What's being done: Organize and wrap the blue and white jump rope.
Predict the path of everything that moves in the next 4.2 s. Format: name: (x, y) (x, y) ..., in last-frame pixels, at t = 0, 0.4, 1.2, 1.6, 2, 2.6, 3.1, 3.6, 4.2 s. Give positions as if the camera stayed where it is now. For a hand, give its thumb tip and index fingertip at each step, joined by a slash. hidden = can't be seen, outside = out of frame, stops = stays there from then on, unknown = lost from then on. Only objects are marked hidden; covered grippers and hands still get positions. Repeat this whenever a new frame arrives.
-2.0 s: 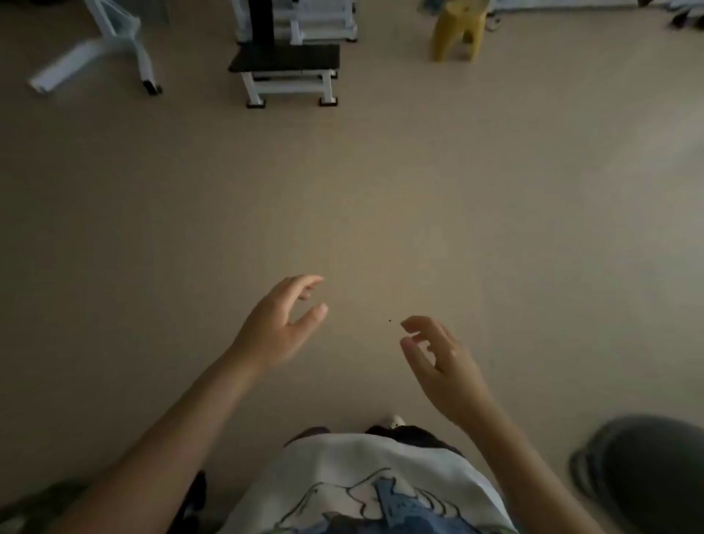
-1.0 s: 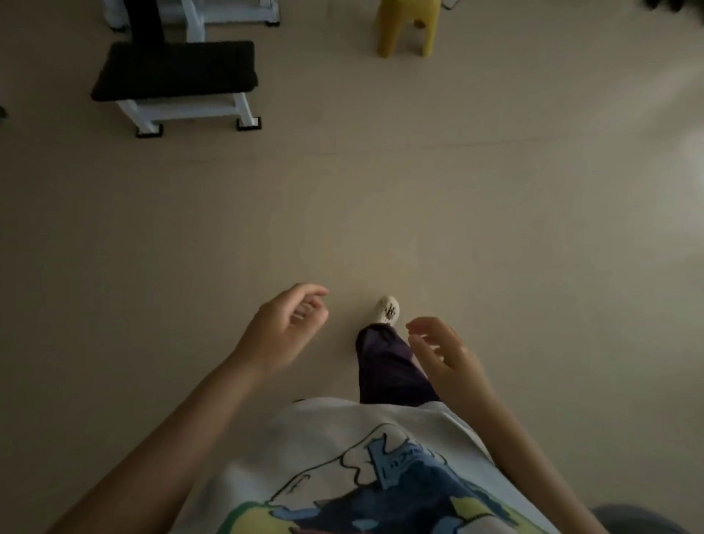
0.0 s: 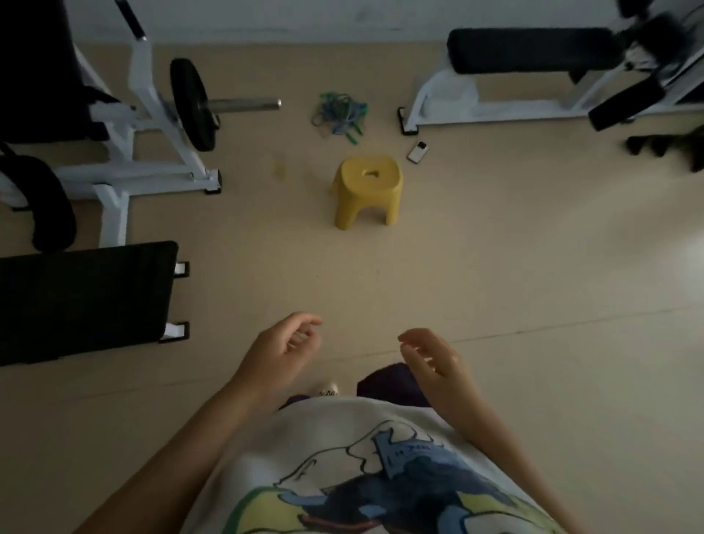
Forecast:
blue and white jump rope with blue handles: (343, 114) (343, 114) (343, 114) (343, 114) (343, 114) (343, 114) (343, 114) (346, 113) (346, 91)
tangled bunch of green and blue jump ropes: (339, 118) (339, 118) (339, 118) (339, 118) (339, 118) (339, 118) (339, 118) (343, 117) (344, 97)
left hand: (316, 335)/(324, 325) (380, 95)/(384, 89) outside outside outside (340, 30)/(340, 30) (340, 46)/(338, 49) (345, 97)/(334, 94) (340, 81)/(337, 78)
right hand: (403, 348)/(397, 341) (445, 153)/(442, 149) outside outside outside (357, 25)/(355, 28) (363, 49)/(365, 54) (348, 100)/(355, 103) (349, 80)/(350, 82)

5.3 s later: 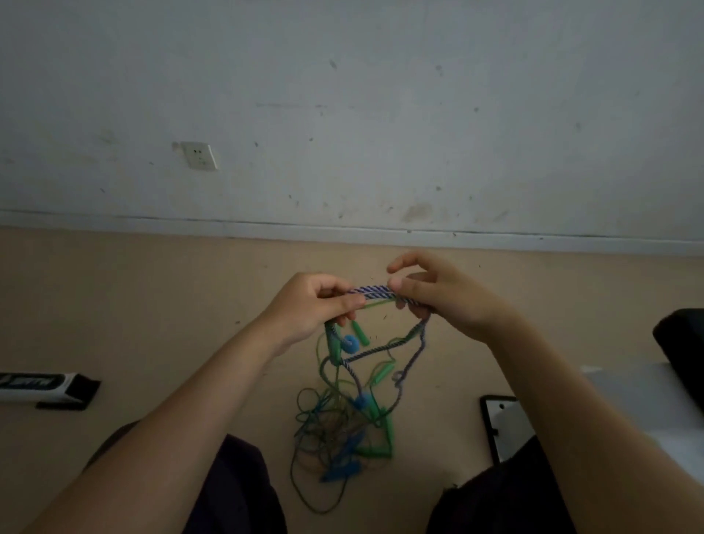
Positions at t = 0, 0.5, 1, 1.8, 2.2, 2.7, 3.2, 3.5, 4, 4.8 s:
blue and white jump rope with blue handles: (374, 325) (377, 312) (369, 339) (365, 335) (353, 324) (342, 342) (336, 331) (330, 299) (353, 327) (362, 334)
tangled bunch of green and blue jump ropes: (345, 424) (331, 465) stops
left hand: (363, 299)/(362, 300) (345, 291)/(344, 304) (353, 312)/(360, 310) (367, 339)/(370, 319) (346, 308)/(344, 300) (362, 322)/(353, 320) (364, 299)/(355, 306) (297, 253)/(285, 265) (373, 330)/(366, 323) (380, 360)/(379, 346)
right hand: (390, 283)/(389, 278) (420, 255)/(423, 272) (390, 267)/(397, 296) (402, 269)/(396, 291) (417, 262)/(405, 278) (371, 311)/(366, 307) (362, 333)/(355, 324) (383, 313)/(381, 319) (376, 270)/(371, 279) (372, 283)/(365, 283)

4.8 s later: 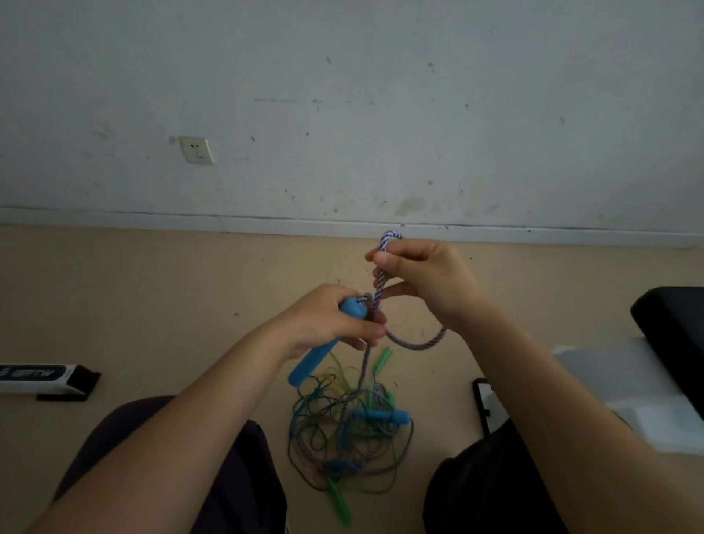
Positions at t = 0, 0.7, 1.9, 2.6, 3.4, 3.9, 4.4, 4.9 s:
blue and white jump rope with blue handles: (365, 308) (363, 306) (343, 294) (339, 293) (343, 304) (366, 307) (336, 292) (340, 314)
left hand: (383, 331)/(381, 320) (376, 291)/(372, 287) (352, 256)/(351, 255) (354, 285)/(353, 278) (350, 264)/(351, 265) (379, 323)/(375, 316) (337, 249)/(342, 252) (358, 300)/(363, 298)
right hand: (375, 259)/(369, 259) (378, 269)/(374, 274) (362, 300)/(363, 287) (376, 269)/(369, 275) (369, 316)/(360, 312) (386, 252)/(380, 249) (362, 330)/(355, 317) (375, 276)/(365, 278)

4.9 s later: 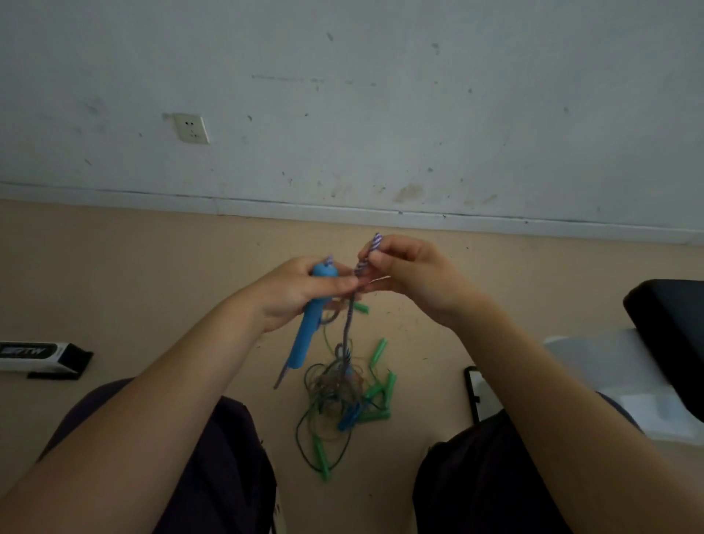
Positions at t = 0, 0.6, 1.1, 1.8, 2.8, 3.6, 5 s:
blue and white jump rope with blue handles: (336, 297) (335, 302) (339, 284) (332, 289) (333, 303) (329, 309) (318, 310)
tangled bunch of green and blue jump ropes: (343, 402) (343, 402) (343, 402) (322, 389) (322, 370) (327, 369) (323, 352)
left hand: (355, 283)/(360, 281) (361, 277)/(354, 285) (333, 261)/(327, 271) (342, 265)/(330, 272) (368, 277)/(365, 278) (357, 287)/(351, 279) (341, 277)/(330, 276)
right hand: (372, 260)/(363, 261) (366, 284)/(365, 266) (429, 225)/(430, 251) (410, 234)/(407, 262) (369, 261)/(378, 280) (383, 239)/(390, 267) (343, 296)/(351, 302)

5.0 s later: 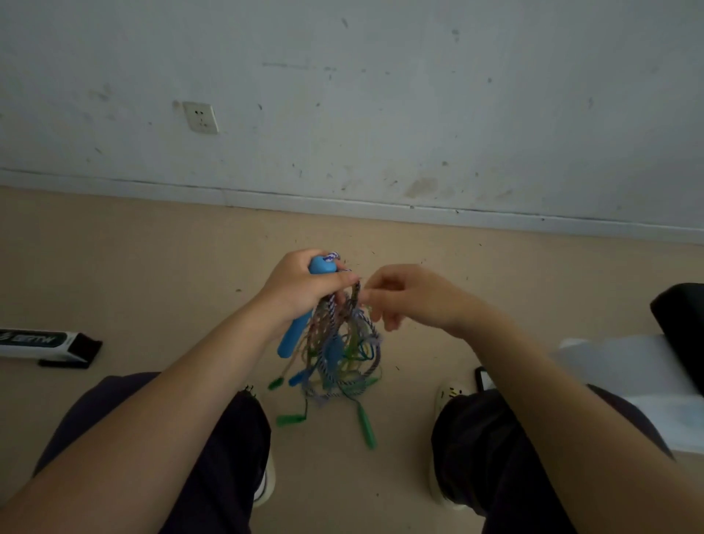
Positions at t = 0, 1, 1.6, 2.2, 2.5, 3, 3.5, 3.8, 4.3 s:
blue and white jump rope with blue handles: (330, 308) (335, 304) (336, 316) (333, 304) (346, 291) (359, 300) (345, 303) (344, 292) (346, 281)
tangled bunch of green and blue jump ropes: (339, 358) (346, 347) (346, 359) (355, 347) (392, 343) (360, 349) (354, 348) (350, 349) (356, 340)
left hand: (355, 274)/(343, 273) (346, 270)/(338, 269) (346, 288)/(342, 285) (349, 277)/(345, 271) (333, 271)/(326, 264) (378, 311)/(370, 301) (357, 274)/(344, 277) (356, 268)/(343, 272) (344, 268)/(331, 273)
right hand: (357, 294)/(365, 301) (364, 290)/(361, 285) (385, 261)/(384, 272) (374, 265)/(374, 270) (418, 232)/(419, 242) (383, 241)/(379, 249) (370, 261)/(393, 244) (351, 301)/(371, 296) (402, 234)/(396, 250)

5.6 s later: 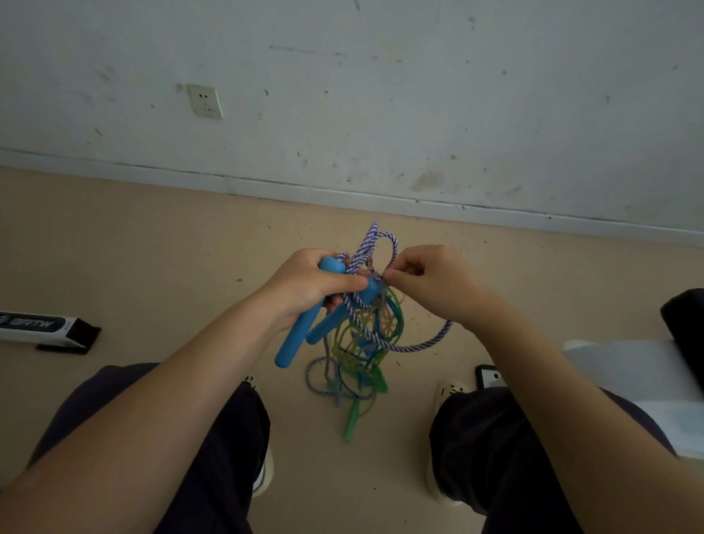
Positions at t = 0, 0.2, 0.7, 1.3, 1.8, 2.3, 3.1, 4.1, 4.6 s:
blue and white jump rope with blue handles: (357, 292) (349, 293) (355, 278) (354, 300) (341, 299) (345, 288) (360, 283) (336, 305) (337, 297)
tangled bunch of green and blue jump ropes: (364, 347) (351, 356) (343, 345) (359, 352) (347, 349) (377, 359) (327, 384) stops
left hand: (365, 282)/(353, 278) (352, 270)/(338, 275) (344, 265)/(332, 265) (371, 278)/(365, 276) (343, 270)/(336, 268) (360, 265)/(359, 278) (389, 313)/(388, 304) (380, 283)/(369, 301) (351, 283)/(346, 293)
right hand: (382, 270)/(389, 281) (363, 284)/(375, 290) (437, 224)/(442, 241) (370, 279)/(371, 254) (427, 283)/(412, 281) (371, 288)/(374, 290) (396, 236)/(386, 246) (351, 301)/(353, 281) (379, 290)/(385, 290)

